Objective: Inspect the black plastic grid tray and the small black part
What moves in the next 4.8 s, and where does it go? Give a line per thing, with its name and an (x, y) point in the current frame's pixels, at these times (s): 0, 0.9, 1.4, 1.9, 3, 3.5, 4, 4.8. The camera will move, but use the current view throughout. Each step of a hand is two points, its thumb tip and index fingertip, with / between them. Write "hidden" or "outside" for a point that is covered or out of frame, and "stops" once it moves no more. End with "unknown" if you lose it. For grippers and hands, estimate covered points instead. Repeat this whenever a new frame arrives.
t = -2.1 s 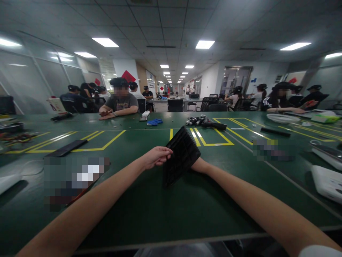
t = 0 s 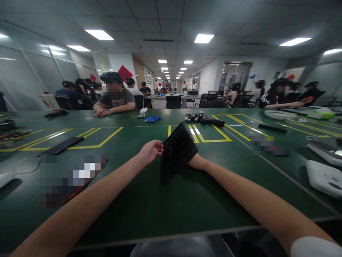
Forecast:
black plastic grid tray: (178, 151) (143, 133) (126, 141) (128, 141) (128, 141) (130, 141) (132, 141) (179, 154)
small black part: hidden (209, 137) (216, 142) (217, 141) (216, 141) (216, 140) (216, 141) hidden
left hand: (163, 146)/(162, 145) (142, 136)/(136, 141) (142, 138)/(143, 133) (169, 157)/(174, 153) (159, 150)/(157, 153) (137, 138)/(128, 139) (138, 143)/(130, 144) (177, 159)/(175, 149)
right hand: (178, 156)/(172, 148) (207, 140)/(206, 134) (202, 143)/(204, 135) (189, 153)/(187, 145) (212, 144)/(214, 139) (212, 145)/(213, 139) (213, 143)/(216, 138) (184, 160)/(180, 152)

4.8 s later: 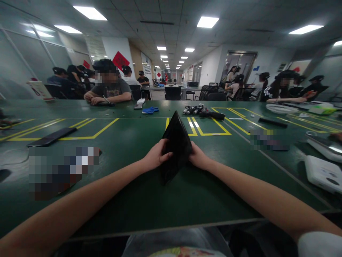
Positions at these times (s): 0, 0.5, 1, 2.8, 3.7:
black plastic grid tray: (176, 147) (179, 148) (178, 149) (179, 148) (135, 138)
left hand: (173, 152)/(171, 142) (159, 146)/(161, 141) (166, 148)/(167, 146) (169, 150)/(166, 145) (153, 144)/(162, 140)
right hand: (180, 154)/(177, 145) (179, 152)/(173, 152) unknown

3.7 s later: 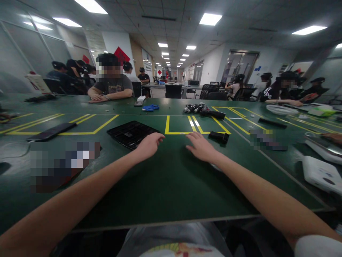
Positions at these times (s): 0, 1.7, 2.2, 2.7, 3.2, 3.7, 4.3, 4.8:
black plastic grid tray: (135, 134) (135, 134) (135, 134) (169, 137) (178, 146) stops
small black part: (219, 137) (215, 136) (215, 135) (184, 142) hidden hidden hidden hidden
left hand: (154, 140)/(162, 137) (130, 122)/(128, 124) (138, 138)/(127, 140) (164, 140)/(160, 137) (172, 151)/(168, 143) (158, 138)/(158, 139) (167, 146)/(166, 146) (169, 140)/(163, 149)
right hand: (188, 146)/(186, 136) (213, 137)/(215, 133) (213, 137)/(215, 133) (179, 146)/(177, 137) (176, 153)/(173, 146) (176, 153)/(171, 154) (176, 152)/(172, 153) (176, 153)/(170, 148)

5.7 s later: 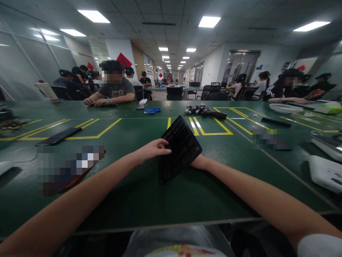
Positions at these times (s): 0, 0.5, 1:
black plastic grid tray: (179, 148) (158, 134) (140, 137)
small black part: hidden (197, 137) (207, 136)
left hand: (170, 151)/(169, 145) (153, 137)/(148, 136) (141, 131)/(140, 130)
right hand: (177, 154)/(171, 152) (196, 141)/(196, 130) (201, 139)/(204, 129)

